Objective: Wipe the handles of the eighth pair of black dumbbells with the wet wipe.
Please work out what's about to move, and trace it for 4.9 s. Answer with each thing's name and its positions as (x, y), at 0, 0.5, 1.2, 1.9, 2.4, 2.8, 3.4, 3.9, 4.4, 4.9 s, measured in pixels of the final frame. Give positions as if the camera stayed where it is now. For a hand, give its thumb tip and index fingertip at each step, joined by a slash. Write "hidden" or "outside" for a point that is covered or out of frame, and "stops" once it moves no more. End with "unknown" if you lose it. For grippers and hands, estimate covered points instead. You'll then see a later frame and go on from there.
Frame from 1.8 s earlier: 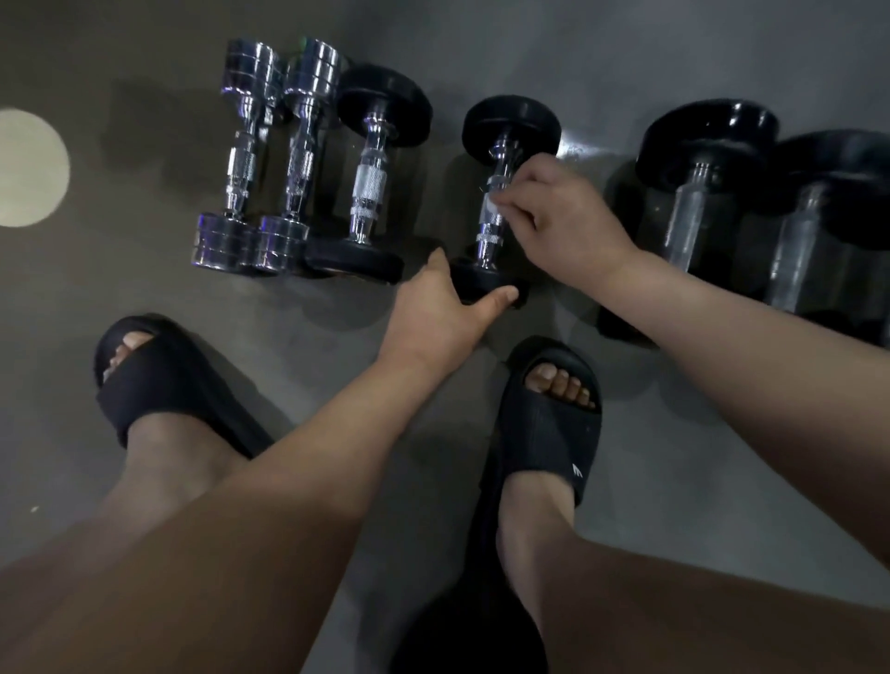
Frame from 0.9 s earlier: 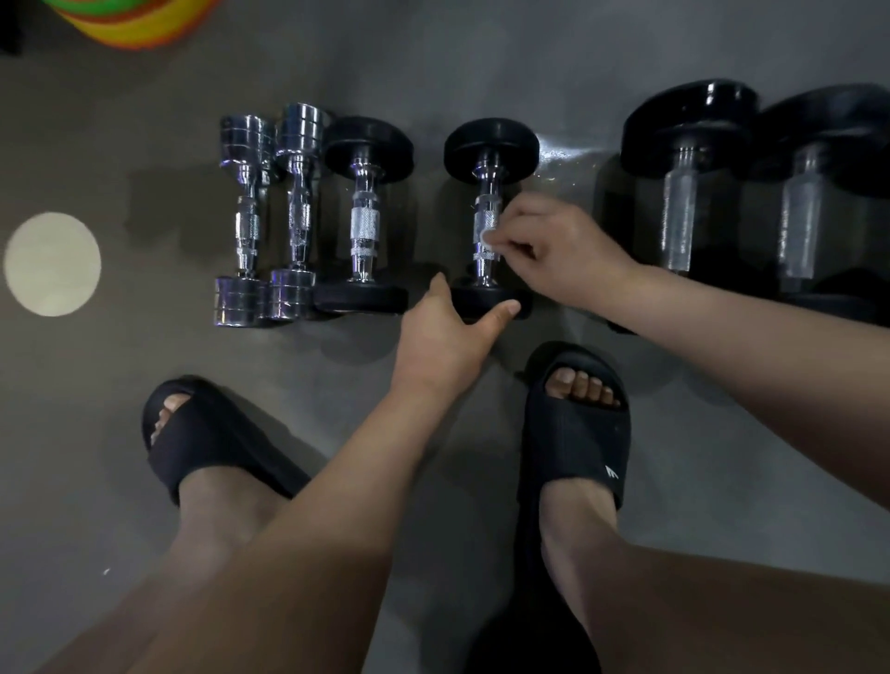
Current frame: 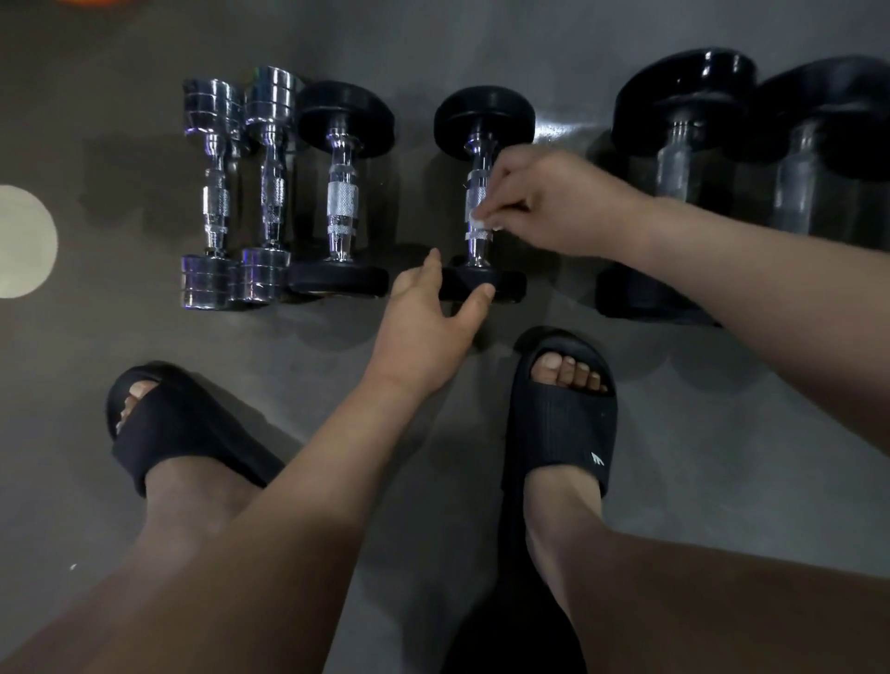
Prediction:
small black dumbbell with chrome handle: (478, 199) (487, 200) (489, 200) (490, 198) (492, 198) (494, 200) (497, 200) (495, 200) (499, 200) (506, 200)
white wet wipe: (477, 222) (484, 251) (485, 253) (484, 235) (486, 216) (490, 181) (510, 161) (497, 164) (498, 199) (502, 197)
left hand: (484, 287)/(427, 250) (499, 289)/(427, 256) (505, 288)/(431, 255) (509, 286)/(434, 254) (509, 288)/(435, 254) (500, 278)/(441, 254) (496, 281)/(458, 271) (496, 279)/(458, 264) (506, 282)/(468, 260) (512, 279)/(488, 271)
right hand: (485, 224)/(473, 217) (495, 253)/(485, 249) (493, 252)/(482, 251) (491, 236)/(480, 237) (491, 216)/(485, 213) (500, 181)/(498, 185) (516, 160)/(517, 171) (504, 164)/(500, 170) (502, 199)/(503, 207) (507, 193)/(505, 197)

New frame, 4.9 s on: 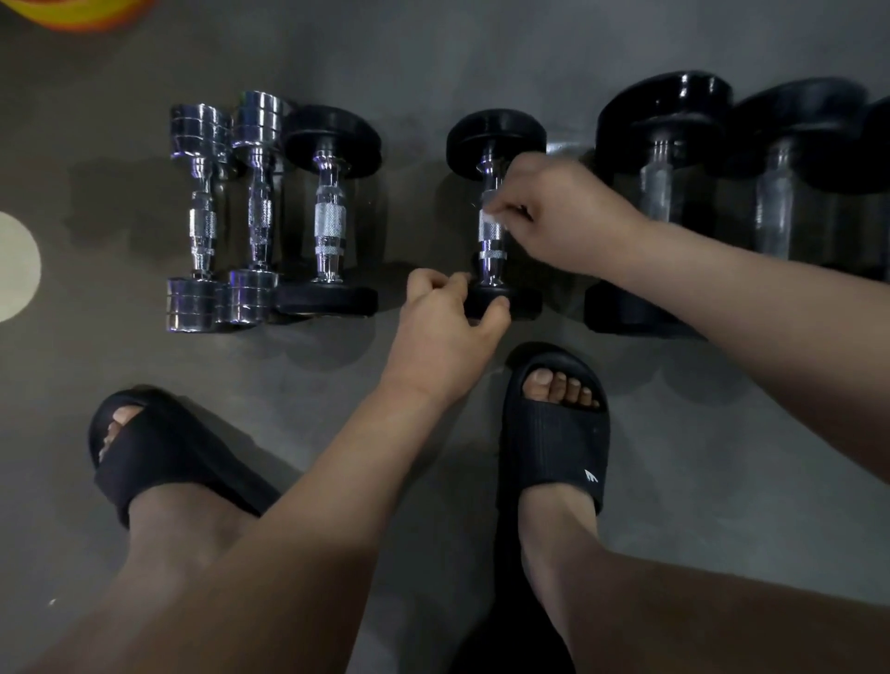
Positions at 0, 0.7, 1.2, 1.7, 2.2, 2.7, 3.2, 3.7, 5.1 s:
small black dumbbell with chrome handle: (492, 220) (508, 220) (514, 220) (519, 219) (521, 219) (526, 220) (528, 221) (529, 220) (536, 219)
white wet wipe: (488, 217) (504, 201) (508, 211) (522, 188) (514, 229) (520, 226) (532, 211) (521, 277) (528, 215)
left hand: (500, 297)/(476, 289) (517, 296)/(496, 265) (532, 299)/(506, 272) (531, 300)/(499, 281) (531, 297)/(502, 281) (541, 299)/(507, 281) (544, 299)/(510, 283) (530, 306)/(496, 278) (551, 303)/(491, 286)
right hand: (493, 212)/(491, 216) (525, 200)/(522, 209) (513, 209)/(511, 212) (527, 185)/(524, 194) (523, 232)/(521, 238) (523, 225)/(519, 226) (539, 206)/(538, 212) (538, 275)/(525, 276) (536, 218)/(540, 227)

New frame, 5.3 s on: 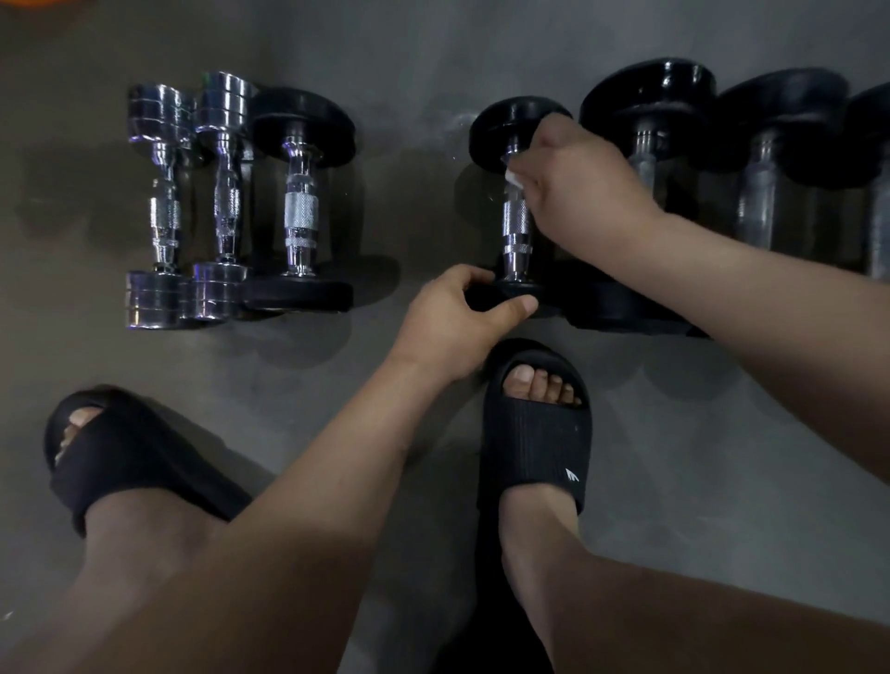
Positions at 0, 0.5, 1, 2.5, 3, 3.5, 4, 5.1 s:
white wet wipe: (513, 178) (530, 180) (536, 179) (507, 233) (514, 255) (515, 268) (520, 177) (531, 216)
left hand: (538, 302)/(495, 280) (477, 321)/(493, 292) (497, 323)/(503, 285) (500, 323)/(490, 279) (501, 323)/(489, 280) (503, 323)/(492, 281) (502, 321)/(494, 279) (489, 322)/(489, 296)
right hand: (531, 175)/(529, 181) (533, 175)/(521, 169) (531, 186)/(520, 172) (519, 232)/(507, 239) (522, 258)/(510, 258) (529, 267)/(518, 270) (543, 183)/(538, 188) (538, 195)/(539, 187)

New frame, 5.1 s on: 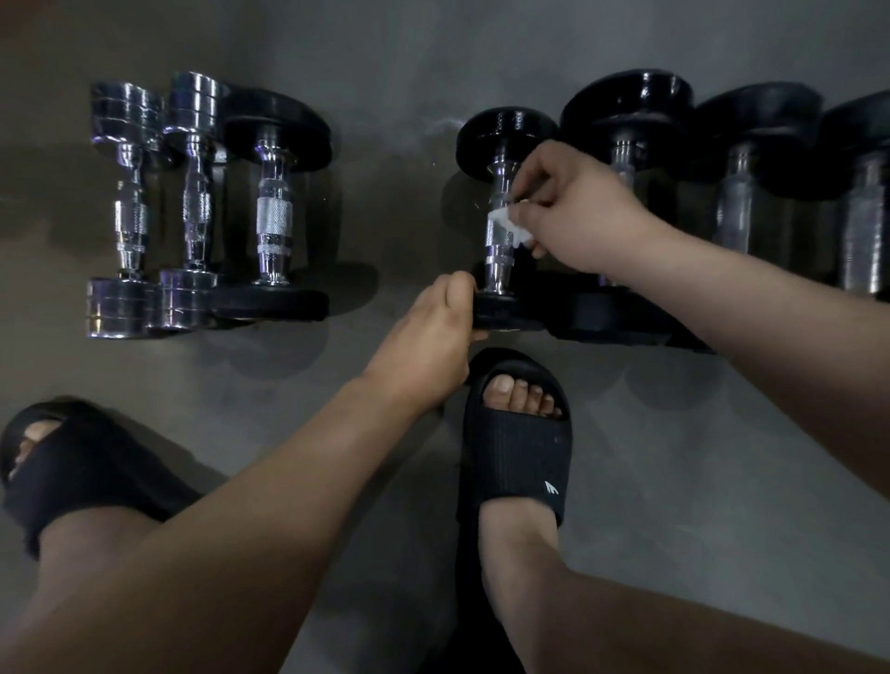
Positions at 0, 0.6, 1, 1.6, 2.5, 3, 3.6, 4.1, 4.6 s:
white wet wipe: (509, 225) (514, 201) (502, 201) (489, 238) (491, 275) (510, 216) (514, 212) (494, 201) (503, 191)
right hand: (516, 204)/(518, 196) (508, 195)/(511, 185) (507, 197)/(495, 189) (500, 239)/(487, 237) (501, 270)/(477, 274) (509, 223)/(528, 227) (512, 210)/(530, 226) (509, 198)/(497, 194) (518, 193)/(511, 197)

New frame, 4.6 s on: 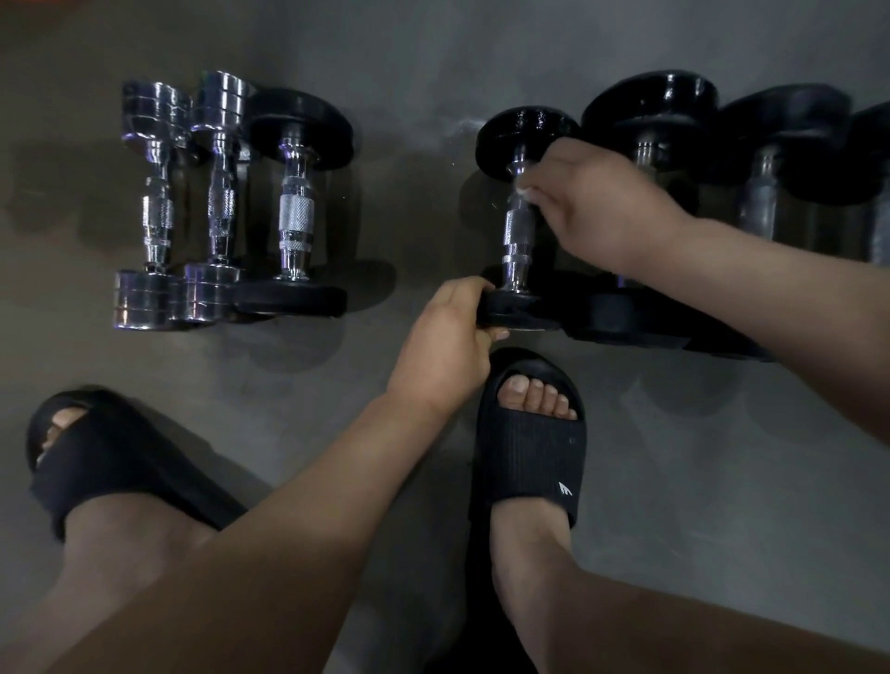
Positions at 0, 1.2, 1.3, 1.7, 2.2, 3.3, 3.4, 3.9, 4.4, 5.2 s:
white wet wipe: (524, 190) (519, 184) (511, 212) (515, 185) (510, 212) (513, 278) (523, 252) (518, 193) (504, 188) (509, 219)
left hand: (494, 328)/(490, 290) (503, 333)/(495, 286) (500, 329)/(493, 284) (487, 326)/(499, 293) (507, 327)/(498, 276) (491, 325)/(468, 284) (491, 324)/(470, 284) (486, 324)/(469, 286) (489, 325)/(469, 281) (498, 223)/(486, 218)
right hand: (539, 193)/(531, 197) (530, 181)/(524, 185) (524, 212)/(519, 214) (534, 188)/(525, 180) (531, 204)/(515, 207) (529, 271)/(501, 284) (545, 246)/(513, 251) (527, 199)/(520, 194) (539, 196)/(527, 190) (517, 213)/(517, 216)

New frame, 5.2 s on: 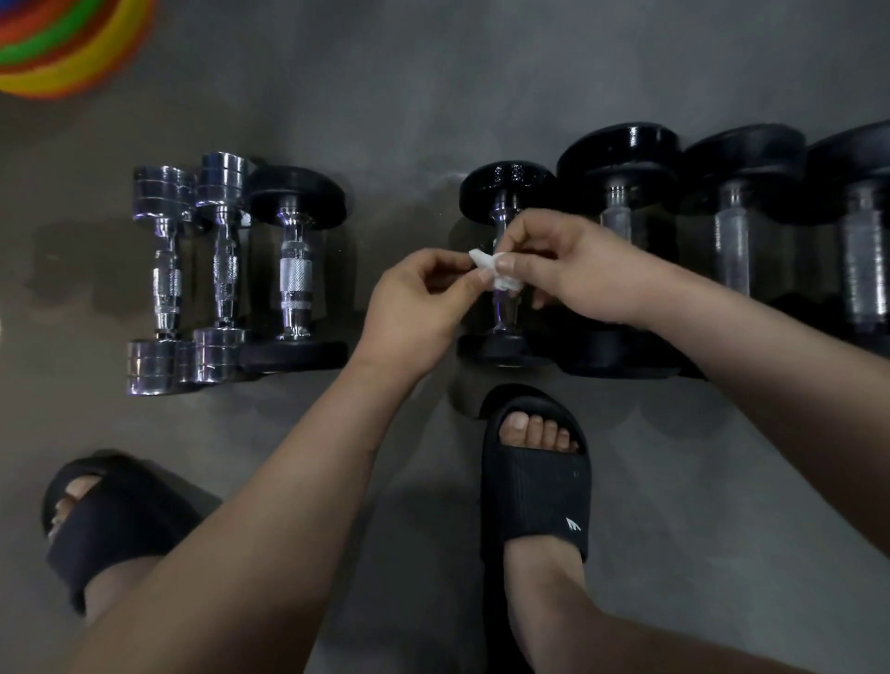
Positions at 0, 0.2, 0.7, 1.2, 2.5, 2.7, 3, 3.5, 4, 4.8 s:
white wet wipe: (494, 270) (501, 256) (506, 256) (505, 260) (510, 268) (508, 265) (507, 272) (514, 246) (504, 226) (512, 275)
left hand: (484, 274)/(473, 270) (488, 260)/(474, 244) (482, 260)/(489, 247) (495, 263)/(491, 255) (515, 276)/(499, 278) (521, 263)/(493, 268) (516, 269)/(492, 278) (531, 247)/(502, 253) (522, 218)/(496, 233) (535, 274)/(499, 281)
right hand: (500, 264)/(501, 267) (509, 241)/(503, 252) (520, 226)/(514, 237) (523, 245)/(519, 246) (527, 354)/(537, 335) (526, 353)/(540, 334) (526, 353)/(544, 335) (530, 353)/(550, 338) (533, 353)/(561, 339) (533, 354)/(547, 339)

